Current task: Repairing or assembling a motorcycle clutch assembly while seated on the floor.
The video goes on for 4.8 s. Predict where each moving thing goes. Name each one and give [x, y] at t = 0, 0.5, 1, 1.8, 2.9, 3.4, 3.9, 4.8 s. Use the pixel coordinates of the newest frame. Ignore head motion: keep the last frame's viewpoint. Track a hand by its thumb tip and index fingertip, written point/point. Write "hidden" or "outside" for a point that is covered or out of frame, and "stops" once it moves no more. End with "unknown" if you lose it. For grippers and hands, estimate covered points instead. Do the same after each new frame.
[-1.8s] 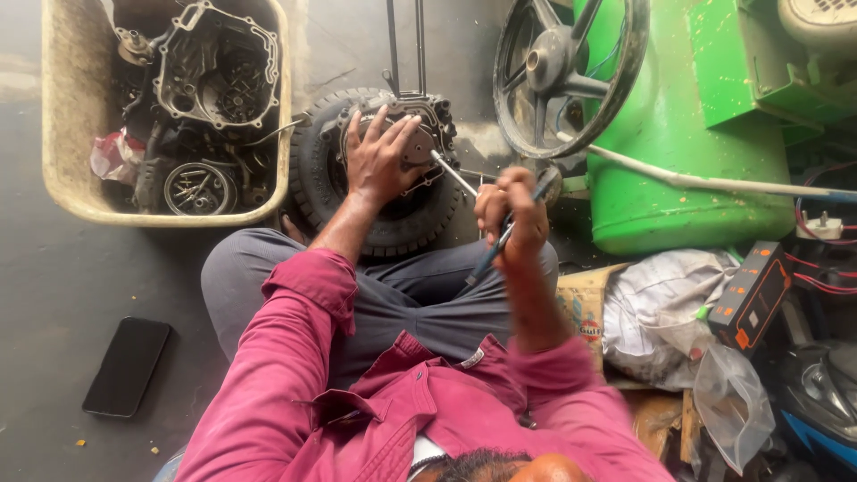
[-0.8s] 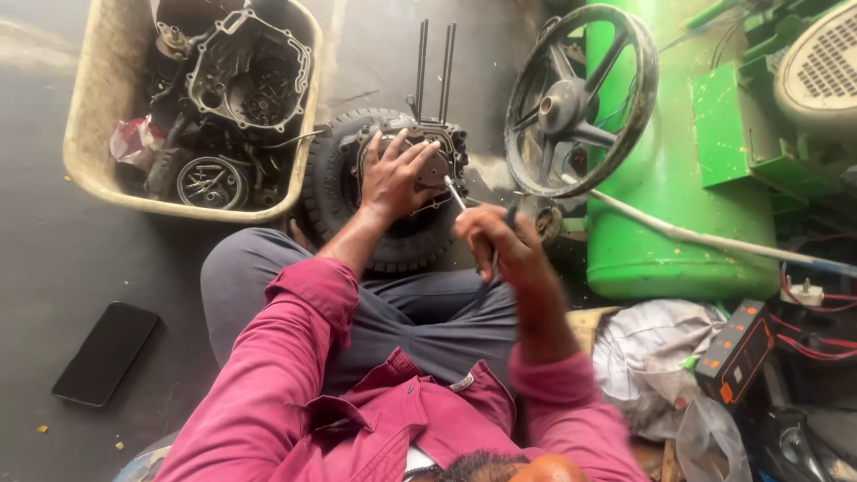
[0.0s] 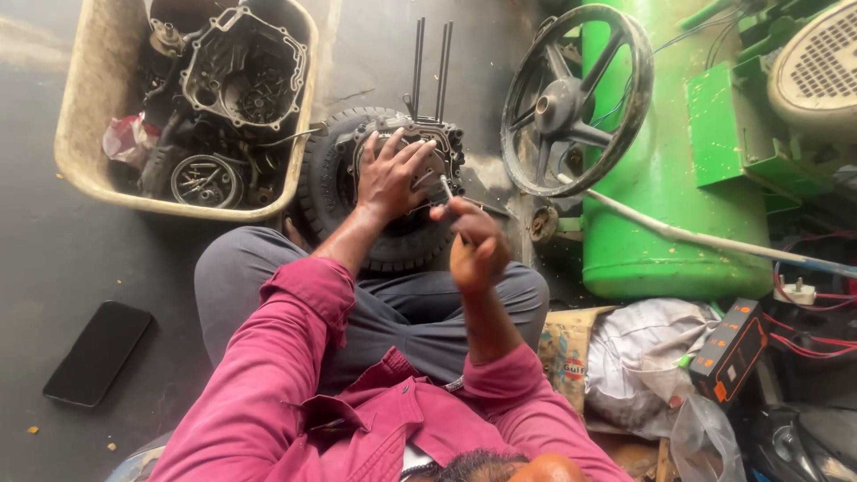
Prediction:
T-handle socket wrench: [453, 201] [466, 204] [465, 215] [481, 210] [556, 213] [535, 225] [523, 222] [512, 216]
left hand: [430, 191]/[432, 140] [434, 186]/[435, 133] [436, 186]/[438, 131] [441, 182]/[444, 126] [445, 169]/[438, 165] [457, 171]/[454, 174] [457, 184]/[456, 162] [449, 184]/[437, 172]
right hand: [486, 255]/[450, 228] [449, 228]/[442, 219] [550, 206]/[523, 194] [572, 223]/[549, 212] [609, 212]/[589, 214] [566, 256]/[563, 255] [555, 259]/[549, 269] [451, 217]/[455, 212]

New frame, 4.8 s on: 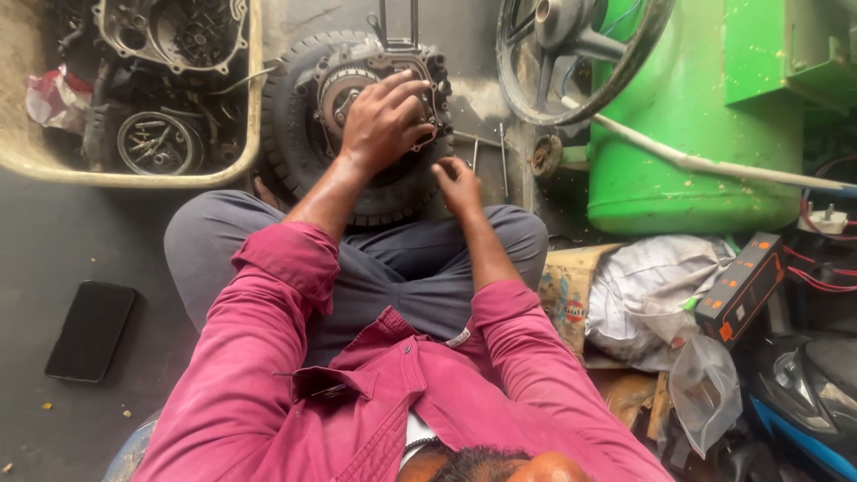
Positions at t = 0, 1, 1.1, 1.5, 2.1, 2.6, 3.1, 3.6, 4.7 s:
left hand: [431, 128]/[416, 115] [437, 134]/[425, 121] [444, 149]/[432, 137] [427, 126]/[422, 77] [410, 116]/[411, 64] [394, 83]/[392, 79] [387, 88]/[381, 84] [387, 86]/[384, 83] [393, 85]/[381, 85]
right hand: [436, 164]/[439, 158] [435, 158]/[427, 166] [451, 143]/[430, 159] [460, 134]/[461, 153] [474, 161]/[471, 154] [483, 104]/[483, 107] [430, 113]/[436, 87] [425, 106]/[428, 95] [429, 102]/[424, 102]

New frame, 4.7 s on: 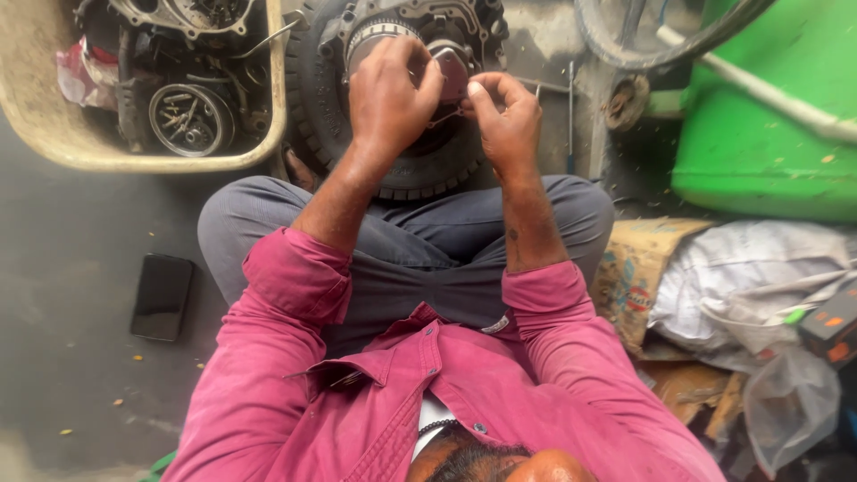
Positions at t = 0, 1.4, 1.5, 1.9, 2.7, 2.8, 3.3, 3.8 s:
round metal cover plate: [451, 78] [448, 86] [449, 100] [466, 93] [502, 109] [499, 115] [497, 118] [495, 131]
left hand: [435, 62]/[422, 61] [443, 64]/[423, 59] [450, 80]/[430, 75] [454, 83]/[442, 79] [399, 28]/[389, 18] [401, 28]/[391, 18] [403, 31]/[397, 23] [385, 22]/[383, 13]
right hand: [474, 83]/[468, 83] [467, 83]/[476, 88] [463, 88]/[473, 80] [481, 95]/[485, 81] [511, 102]/[511, 96] [507, 108]/[507, 100] [503, 100]/[508, 99] [511, 100]/[520, 93]

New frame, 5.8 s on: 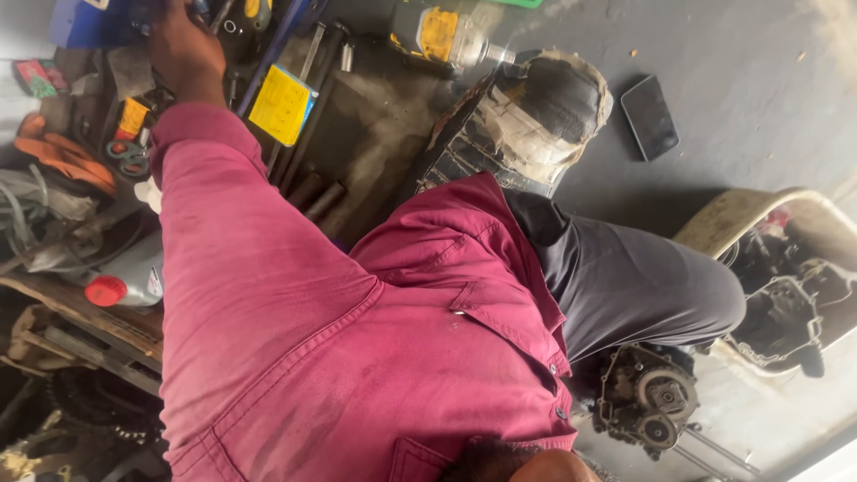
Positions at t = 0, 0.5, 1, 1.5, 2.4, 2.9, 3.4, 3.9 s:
yellow cordless impact wrench: [435, 35] [435, 35] [490, 60] [550, 93] [624, 470] outside [633, 477] [633, 469]
small dark socket: [502, 55] [502, 55] [514, 61] [546, 45] outside outside hidden hidden
left hand: [195, 18]/[181, 0] outside [519, 113]/[515, 31] [525, 147]/[547, 83] outside outside outside outside

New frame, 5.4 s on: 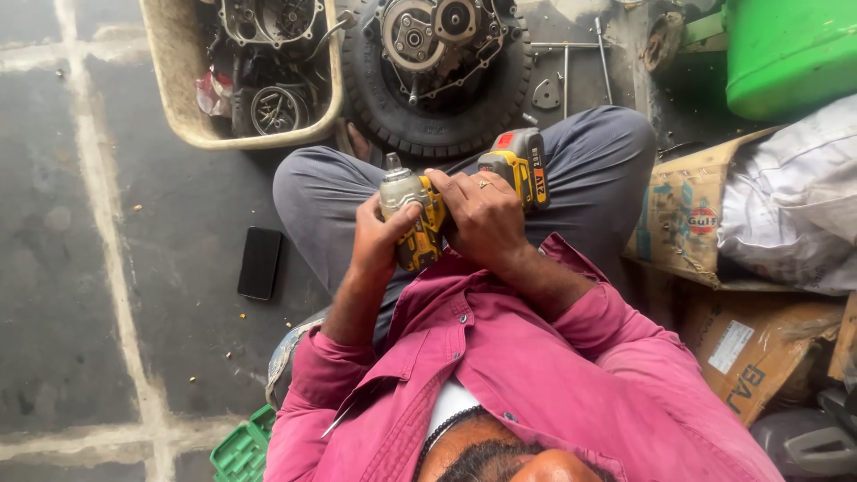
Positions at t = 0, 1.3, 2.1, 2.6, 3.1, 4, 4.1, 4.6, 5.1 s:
yellow cordless impact wrench: [435, 214] [458, 234] [467, 246] [473, 249] [533, 135] [510, 127] [515, 125] [514, 137] [443, 171]
silver socket with blue band: hidden [423, 185] [438, 173] [442, 174] [480, 84] [471, 84] [473, 82] [454, 90] [360, 126]
left hand: [415, 207]/[416, 188] [424, 150]/[450, 140] [455, 173]/[464, 127] [455, 174]/[470, 135] [456, 74]/[451, 39] [469, 106]/[470, 50] [471, 106]/[471, 48] [460, 112]/[463, 47] [292, 166]/[324, 155]
right hand: [444, 207]/[432, 166] [459, 215]/[457, 195] [471, 224]/[475, 204] [472, 225]/[478, 209] [484, 153]/[489, 141] [471, 140]/[485, 144] [471, 137]/[484, 140] [456, 146]/[464, 137] [371, 206]/[381, 186]

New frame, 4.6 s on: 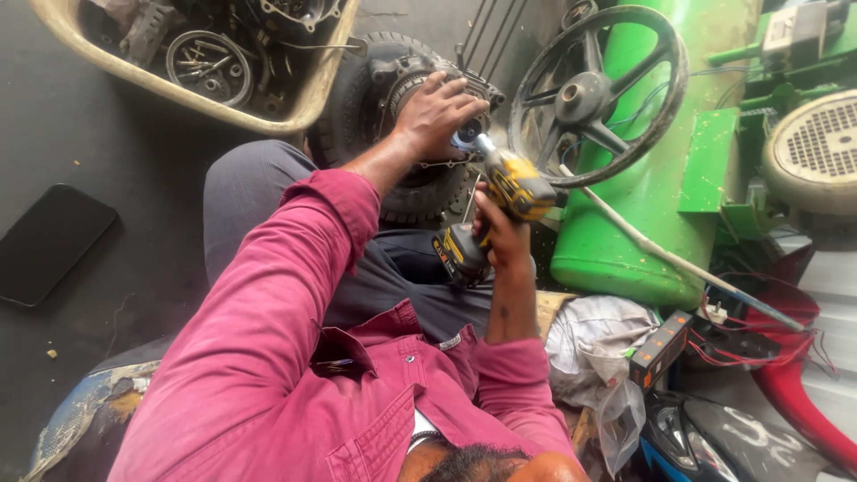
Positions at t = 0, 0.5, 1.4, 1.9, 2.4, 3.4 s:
yellow cordless impact wrench: [512, 194] [461, 218] outside outside outside outside
silver socket with blue band: [483, 143] [437, 176] outside hidden hidden hidden
left hand: [460, 154]/[486, 100] [365, 208]/[385, 195] outside unknown
right hand: [477, 197]/[478, 187] [415, 254]/[431, 236] [179, 376]/[157, 358] [194, 357]/[174, 352] [177, 357]/[168, 355] [163, 354]/[164, 351]

